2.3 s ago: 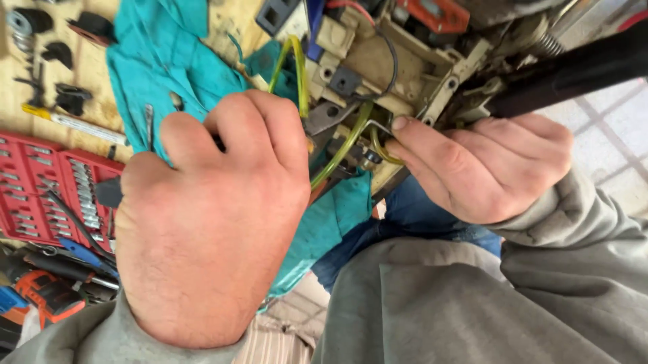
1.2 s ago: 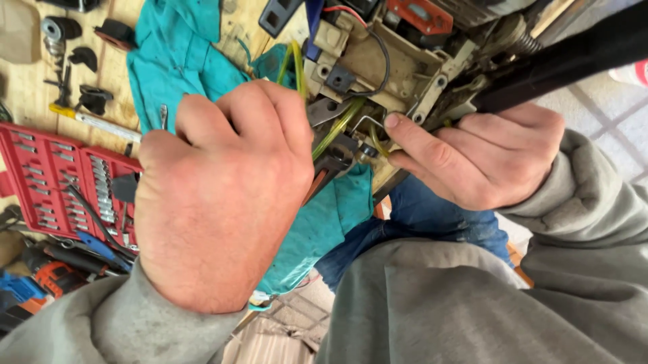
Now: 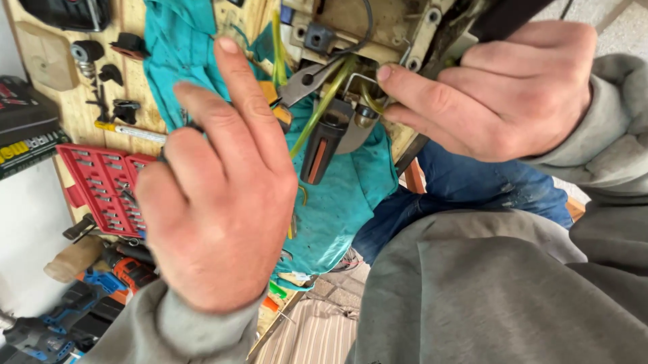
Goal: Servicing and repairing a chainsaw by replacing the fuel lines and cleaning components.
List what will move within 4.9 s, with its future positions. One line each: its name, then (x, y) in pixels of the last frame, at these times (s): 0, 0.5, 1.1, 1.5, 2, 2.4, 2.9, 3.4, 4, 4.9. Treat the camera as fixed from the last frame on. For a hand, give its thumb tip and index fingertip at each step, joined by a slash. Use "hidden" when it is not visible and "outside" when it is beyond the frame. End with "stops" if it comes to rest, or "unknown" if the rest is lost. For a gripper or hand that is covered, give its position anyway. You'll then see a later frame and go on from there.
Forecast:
yellow and black needle-nose pliers: (277, 101) (274, 111) (294, 121) (295, 121) (297, 120) (304, 116) (303, 119) (308, 115) (298, 94) (292, 119)
blue and grey chainsaw: (390, 35) (391, 47) (387, 46) (385, 45) (384, 46) (387, 42) (378, 38) (379, 38) (377, 41) (386, 40)
yellow fuel line: (322, 106) (322, 106) (322, 106) (322, 106) (322, 106) (340, 109) (338, 114) (340, 111) (324, 97) (337, 107)
left hand: (192, 123)/(198, 51) (217, 128)/(205, 61) (235, 141)/(223, 75) (232, 130)/(214, 83) (236, 125)/(226, 86) (256, 120)/(226, 95) (249, 135)/(228, 115) (243, 140)/(229, 123) (247, 143)/(216, 113) (242, 137)/(230, 72)
right hand: (409, 96)/(388, 67) (411, 98)/(391, 71) (408, 107)/(387, 77) (406, 108)/(384, 75) (407, 106)/(385, 77) (407, 105)/(385, 74) (410, 97)/(384, 78) (407, 94)/(382, 82) (403, 98)/(377, 82) (409, 92)/(384, 78)

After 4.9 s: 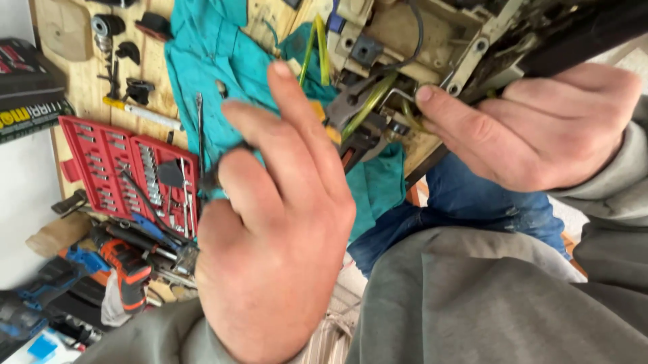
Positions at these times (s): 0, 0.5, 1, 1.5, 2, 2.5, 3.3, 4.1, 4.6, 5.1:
yellow and black needle-nose pliers: (326, 117) (342, 113) (349, 119) (356, 117) (346, 113) (347, 104) (342, 118) (347, 109) (345, 131) (222, 270)
blue and grey chainsaw: (435, 40) (441, 47) (444, 46) (444, 47) (436, 40) (442, 38) (435, 43) (430, 41) (459, 32) (463, 221)
yellow fuel line: (367, 108) (367, 108) (380, 112) (382, 117) (375, 113) (377, 105) (377, 109) (380, 102) (376, 240) (376, 240)
left hand: (268, 130)/(265, 56) (269, 113)/(269, 61) (276, 130)/(272, 85) (281, 119)/(271, 90) (271, 142)/(255, 105) (266, 124)/(253, 92) (285, 154)/(273, 89) (279, 143)/(260, 90) (262, 149)/(257, 55) (253, 272)/(244, 246)
right hand: (449, 100)/(428, 83) (453, 100)/(436, 78) (456, 108)/(438, 90) (457, 116)/(438, 98) (457, 108)/(428, 95) (452, 108)/(436, 90) (450, 109)/(428, 89) (447, 109)/(420, 93) (452, 137)/(427, 121) (510, 225)/(516, 213)

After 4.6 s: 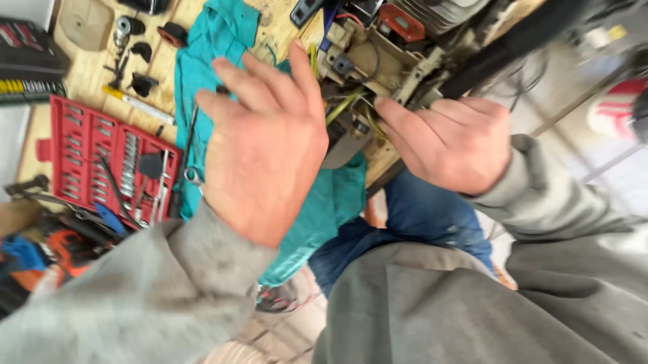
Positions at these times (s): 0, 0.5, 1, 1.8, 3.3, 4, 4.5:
yellow and black needle-nose pliers: (328, 93) (215, 198) (272, 159) (275, 187) (303, 218) stops
blue and grey chainsaw: (400, 51) (399, 146) (388, 104) (375, 52) (369, 121) (381, 127) (380, 133)
black round fuel cap: hidden hidden hidden (310, 88) hidden (347, 160) (337, 149)
left hand: (268, 106)/(277, 40) (235, 233)/(230, 211) (282, 174)/(284, 156) (288, 199)/(293, 186) (330, 140)/(307, 125) (355, 188)/(351, 153) (352, 166)/(332, 144)
right hand: (398, 124)/(381, 104) (426, 147)/(426, 132) unknown

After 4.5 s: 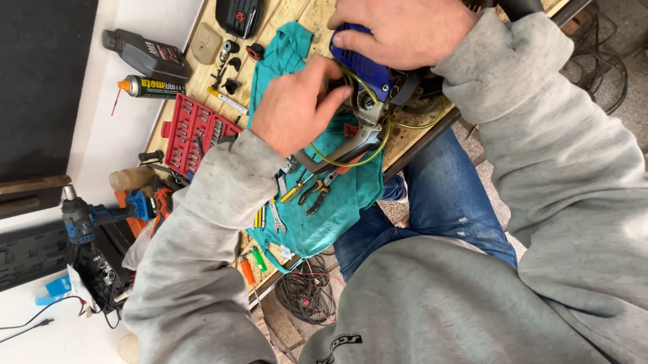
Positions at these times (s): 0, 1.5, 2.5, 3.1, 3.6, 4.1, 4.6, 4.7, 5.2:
blue and grey chainsaw: (373, 81) (372, 81) (350, 64) (364, 56) (367, 59) (377, 71) (365, 67) (367, 70) (376, 77)
yellow fuel line: (346, 165) (346, 165) (346, 165) (346, 165) (333, 128) (269, 131) (294, 135) (298, 138) (292, 147)
black round fuel cap: (339, 84) (297, 82) (255, 90) stops
left hand: (347, 94)/(336, 77) (307, 82)/(297, 93) (261, 97)/(243, 81) (293, 138)/(292, 116) (302, 112)/(297, 81) (273, 126)/(257, 93) (288, 125)/(288, 106) (292, 131)/(294, 110) (303, 140)/(295, 117)
right hand: (338, 43)/(339, 25) (346, 44)/(338, 28) (340, 51)/(329, 33) (347, 60)/(347, 40) (357, 76)/(349, 59) (374, 84)/(369, 65) (363, 75)/(356, 59) (355, 72)/(350, 53) (360, 73)/(348, 50)

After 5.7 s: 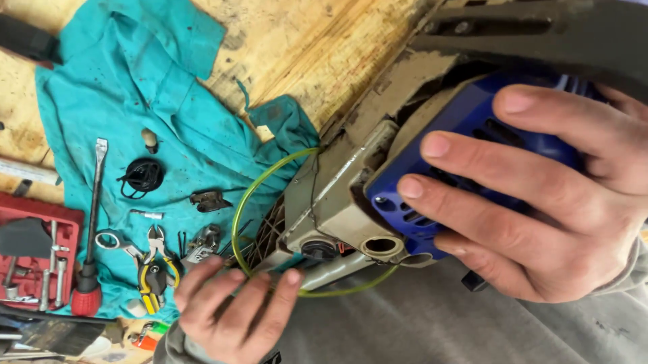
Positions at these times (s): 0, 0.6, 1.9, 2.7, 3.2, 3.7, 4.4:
blue and grey chainsaw: (420, 167) (417, 160) (461, 332) (434, 221) (486, 262) stops
yellow fuel line: (236, 238) (236, 238) (236, 238) (236, 238) (236, 238) (236, 238) (304, 224)
left hand: (288, 275)/(293, 276) (360, 297)/(374, 258) (388, 256)/(368, 243) (342, 202)/(332, 214) (373, 216)/(365, 208) (367, 229)/(359, 216) (386, 234)/(379, 229)
right hand: (459, 230)/(428, 188) (431, 224)/(410, 165) unknown

